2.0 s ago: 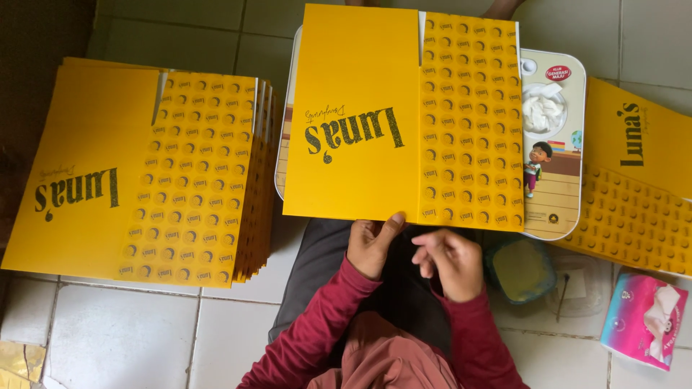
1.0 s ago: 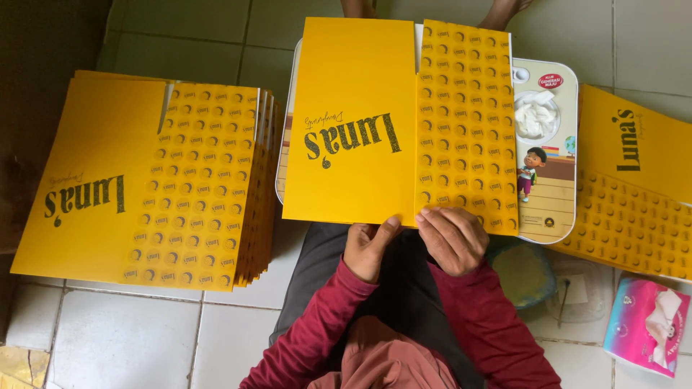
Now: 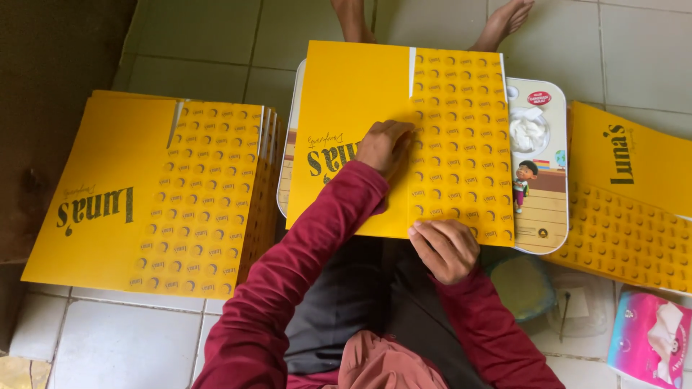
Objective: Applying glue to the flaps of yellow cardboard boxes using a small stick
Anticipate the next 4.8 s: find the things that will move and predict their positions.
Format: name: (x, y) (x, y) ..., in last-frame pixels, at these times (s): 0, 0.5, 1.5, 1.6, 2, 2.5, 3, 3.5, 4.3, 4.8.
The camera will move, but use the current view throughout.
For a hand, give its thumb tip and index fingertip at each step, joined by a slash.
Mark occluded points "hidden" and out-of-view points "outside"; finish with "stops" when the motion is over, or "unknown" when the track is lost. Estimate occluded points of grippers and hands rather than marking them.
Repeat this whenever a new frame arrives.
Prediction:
left hand: (408, 138)/(413, 129) (414, 149)/(417, 141) (408, 146)/(418, 132) (407, 149)/(416, 135) (405, 153)/(416, 144) (416, 153)/(422, 143) (418, 156)/(424, 149) (420, 156)/(423, 150) (421, 167)/(422, 151) (422, 184)/(422, 154)

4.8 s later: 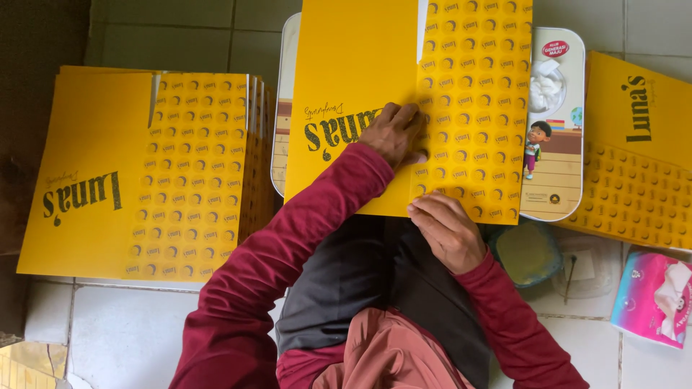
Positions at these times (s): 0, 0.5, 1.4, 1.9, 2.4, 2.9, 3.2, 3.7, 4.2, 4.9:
crumpled white tissue: (545, 86) (545, 86) (545, 86) (545, 86) (545, 86) (545, 86) (540, 87) (419, 195) (417, 195) (416, 159)
left hand: (421, 155)/(420, 121) (420, 156)/(419, 119) (419, 157)/(415, 118) (419, 157)/(416, 118) (422, 158)/(418, 119) (422, 156)/(417, 118) (423, 156)/(421, 113) (420, 157)/(417, 119) (419, 156)/(417, 120) (427, 132)/(422, 103)
right hand: (415, 215)/(407, 213) (412, 217)/(414, 210) (447, 232)/(468, 192) (439, 230)/(451, 189) (412, 223)/(405, 205) (465, 172)/(462, 152) (537, 98)/(533, 91) (418, 210)/(410, 208) (411, 214)/(408, 206) (421, 170)/(413, 168)

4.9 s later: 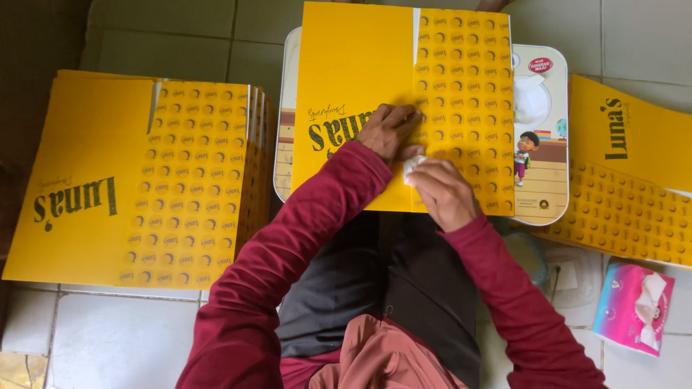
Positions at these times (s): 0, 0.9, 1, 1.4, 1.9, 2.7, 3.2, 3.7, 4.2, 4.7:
yellow Luna's cardboard box: (404, 109) (404, 109) (404, 109) (404, 109) (404, 109) (404, 109) (407, 94) (408, 98) stops
crumpled white tissue: (414, 169) (410, 186) (412, 160) (416, 180) (415, 179) (510, 48) (518, 38) (507, 47) stops
left hand: (423, 144)/(418, 116) (407, 126)/(419, 116) (408, 127)/(421, 116) (398, 119)/(419, 108) (402, 122)/(421, 109) (417, 151)/(418, 112) (418, 153)/(414, 102) stops
right hand: (418, 179)/(410, 177) (415, 198)/(404, 200) (418, 167)/(407, 170) (423, 195)/(411, 194) (420, 190)/(409, 188) (500, 11)/outside (502, 14)/outside (495, 21)/(507, 30) stops

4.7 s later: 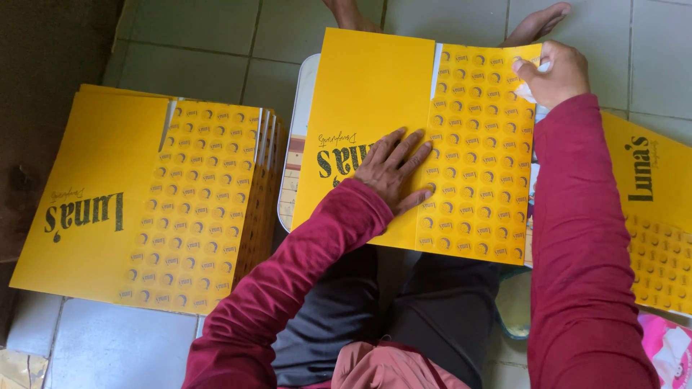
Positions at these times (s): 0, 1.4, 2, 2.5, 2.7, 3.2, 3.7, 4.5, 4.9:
crumpled white tissue: (528, 88) (542, 94) (424, 165) (427, 165) (427, 136) (416, 190) (425, 179) (421, 205) (432, 146)
left hand: (431, 191)/(430, 143) (428, 100)/(445, 89) (417, 103)/(445, 90) (418, 98)/(444, 88) (414, 103)/(445, 86) (410, 109)/(443, 90) (417, 99)/(446, 86) (406, 111)/(445, 85) (410, 109)/(445, 85)
right hand: (517, 63)/(525, 67) (522, 70)/(545, 66) (443, 181)/(415, 178) (431, 186)/(414, 178) (435, 152)/(417, 145) (415, 206)/(408, 196) (430, 208)/(413, 191) (418, 226)/(410, 215) (429, 165)/(421, 162)

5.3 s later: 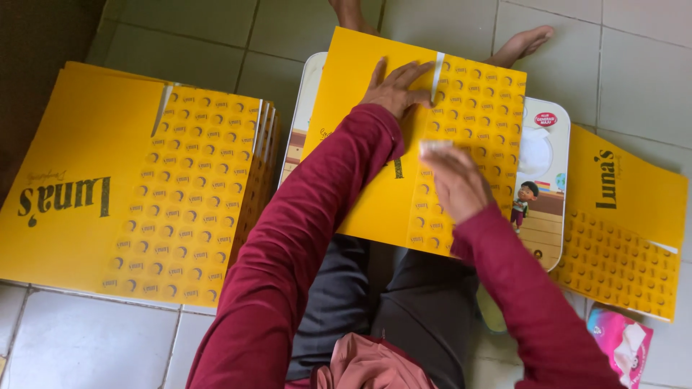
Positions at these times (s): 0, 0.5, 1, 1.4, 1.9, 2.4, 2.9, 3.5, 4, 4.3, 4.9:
crumpled white tissue: (435, 149) (417, 180) (419, 195) (436, 116) (429, 118) (422, 164) (416, 189) (415, 190) (415, 208) (430, 115) (428, 116)
left hand: (409, 110)/(427, 110) (400, 119)/(424, 113) (407, 117)/(426, 112) (392, 147)/(428, 110) (392, 150)/(430, 110) (407, 100)/(427, 89) (405, 108)/(427, 93) (410, 105)/(427, 96) (412, 105)/(426, 95) (408, 110)/(426, 93) (408, 113)/(424, 101)
right hand: (438, 170)/(419, 158) (422, 197)/(402, 186) (413, 214)/(408, 201) (444, 142)/(425, 123) (440, 136)/(421, 122) (434, 183)/(412, 171) (420, 205)/(406, 196) (427, 207)/(408, 196) (418, 218)/(409, 211) (436, 126)/(423, 120) (433, 137)/(422, 124)

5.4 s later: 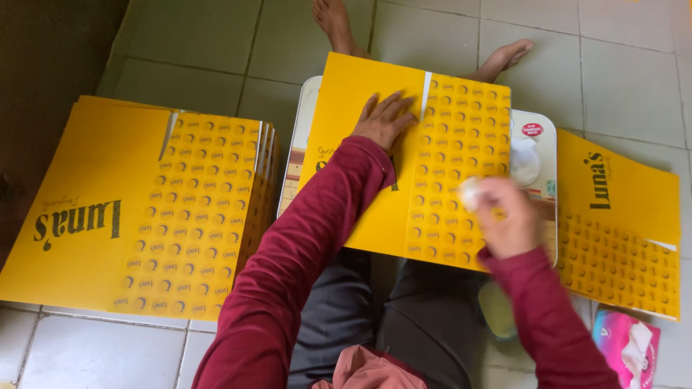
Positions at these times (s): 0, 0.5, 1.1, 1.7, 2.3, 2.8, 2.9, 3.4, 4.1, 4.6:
yellow Luna's cardboard box: (410, 161) (410, 161) (410, 161) (410, 161) (403, 156) (377, 156) stops
crumpled white tissue: (471, 193) (525, 162) (520, 165) stops
small glue stick: hidden hidden hidden (568, 313) (544, 329) (570, 337) (581, 330) (532, 194) (400, 138) (401, 136)
left hand: (400, 129)/(413, 122) (406, 126)/(421, 118) (457, 169)/(470, 149) (494, 190)/(518, 173) (498, 182)/(515, 170) (453, 169)/(470, 166) (463, 171)/(470, 168) (398, 116)/(397, 103) (361, 110)/(380, 97) (364, 107)/(381, 94)
right hand: (478, 198)/(479, 183) (536, 159)/(537, 150) (523, 180)/(524, 140) (610, 255)/(623, 239) (540, 343)/(541, 342) (565, 350)/(570, 349) (571, 343)/(576, 344) (544, 211)/(546, 207) (415, 153)/(414, 152) (418, 153)/(416, 151)

